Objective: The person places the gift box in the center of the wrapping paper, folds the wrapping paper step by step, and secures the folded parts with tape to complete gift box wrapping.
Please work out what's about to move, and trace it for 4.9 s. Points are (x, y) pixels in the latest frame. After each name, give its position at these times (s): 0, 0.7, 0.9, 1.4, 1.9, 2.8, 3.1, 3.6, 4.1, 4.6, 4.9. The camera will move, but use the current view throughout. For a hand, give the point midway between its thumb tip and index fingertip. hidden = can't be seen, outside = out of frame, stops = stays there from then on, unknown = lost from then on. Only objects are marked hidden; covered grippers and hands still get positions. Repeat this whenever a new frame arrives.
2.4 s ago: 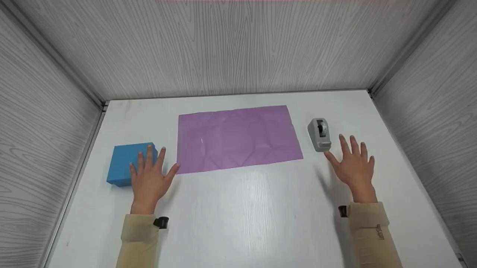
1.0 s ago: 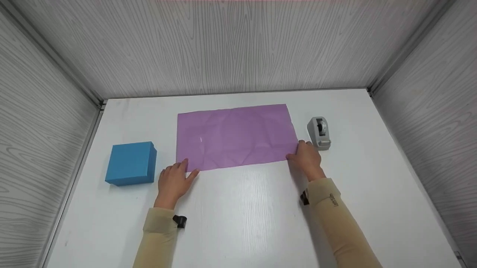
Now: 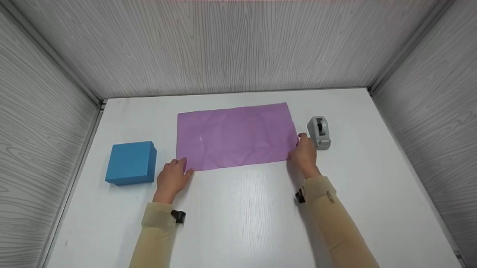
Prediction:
purple and pink wrapping paper: (238, 137) (237, 138) (237, 138) (237, 138) (239, 140) (243, 150) (246, 161) (248, 169) (249, 171) stops
left hand: (186, 161) (180, 161) (180, 161) (178, 155) (179, 160) (178, 165) (181, 178) (183, 190) (193, 176) (201, 179) (202, 181)
right hand: (294, 141) (294, 143) (294, 143) (296, 143) (297, 147) (302, 156) (303, 169) (308, 178) (302, 169) (295, 173) (296, 175)

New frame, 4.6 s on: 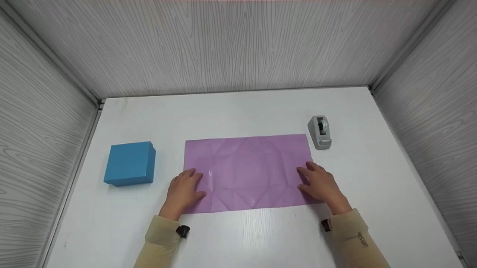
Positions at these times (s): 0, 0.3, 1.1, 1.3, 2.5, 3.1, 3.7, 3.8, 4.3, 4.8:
blue gift box: (130, 163) (130, 163) (130, 163) (130, 163) (131, 163) (146, 166) (154, 170) (154, 170) (159, 163) (185, 155)
left hand: (201, 180) (201, 181) (189, 174) (173, 165) (106, 163) (125, 165) (134, 170) (134, 170) (139, 163) (167, 155)
right hand: (296, 173) (296, 175) (290, 174) (281, 174) (212, 162) (193, 171) (174, 185) (172, 186) (179, 173) (206, 152)

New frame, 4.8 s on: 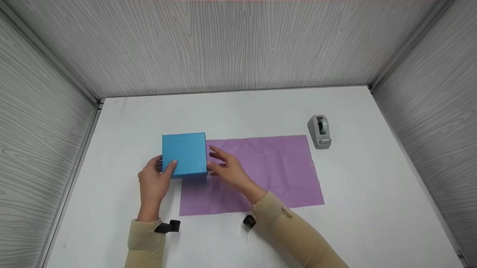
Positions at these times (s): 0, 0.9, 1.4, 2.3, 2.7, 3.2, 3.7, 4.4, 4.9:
blue gift box: (185, 155) (225, 157) (245, 164) (248, 169) (249, 169) (248, 168) (246, 162) stops
left hand: (166, 155) (205, 159) (225, 166) (228, 171) (213, 174) (210, 176) unknown
right hand: (205, 151) (241, 153) (260, 160) (263, 165) (275, 170) (278, 173) (276, 167) (265, 157) (261, 158)

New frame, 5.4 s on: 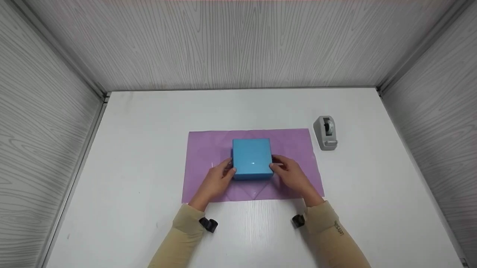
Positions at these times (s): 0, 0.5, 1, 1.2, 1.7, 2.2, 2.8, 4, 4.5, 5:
left hand: (231, 159) (231, 159) (230, 159) (230, 159) (230, 159) (214, 172) (210, 177) (209, 177) (210, 176) (217, 161)
right hand: (267, 157) (267, 157) (267, 156) (267, 156) (268, 156) (301, 165) (314, 176) (314, 164) (306, 164) (291, 165)

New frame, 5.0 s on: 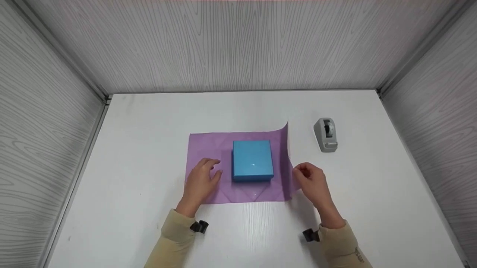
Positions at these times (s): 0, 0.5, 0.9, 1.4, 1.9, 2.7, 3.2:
purple and pink wrapping paper: (248, 166) (245, 166) (241, 165) stops
left hand: (218, 163) (246, 155) (255, 152) (247, 153) (236, 155) (234, 151) (236, 152)
right hand: (291, 166) (274, 168) (265, 170) (259, 170) (271, 159) (263, 154) (263, 154)

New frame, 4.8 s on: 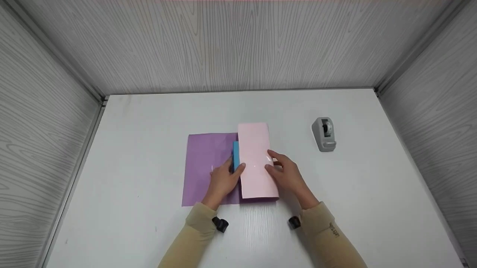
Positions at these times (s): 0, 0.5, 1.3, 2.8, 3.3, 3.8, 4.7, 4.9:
purple and pink wrapping paper: (237, 166) (237, 166) (237, 165) (237, 165) (237, 165) (239, 164) (248, 163) (249, 162)
left hand: (235, 155) (235, 155) (213, 162) (181, 173) (181, 173) (190, 165) (238, 163) (242, 163)

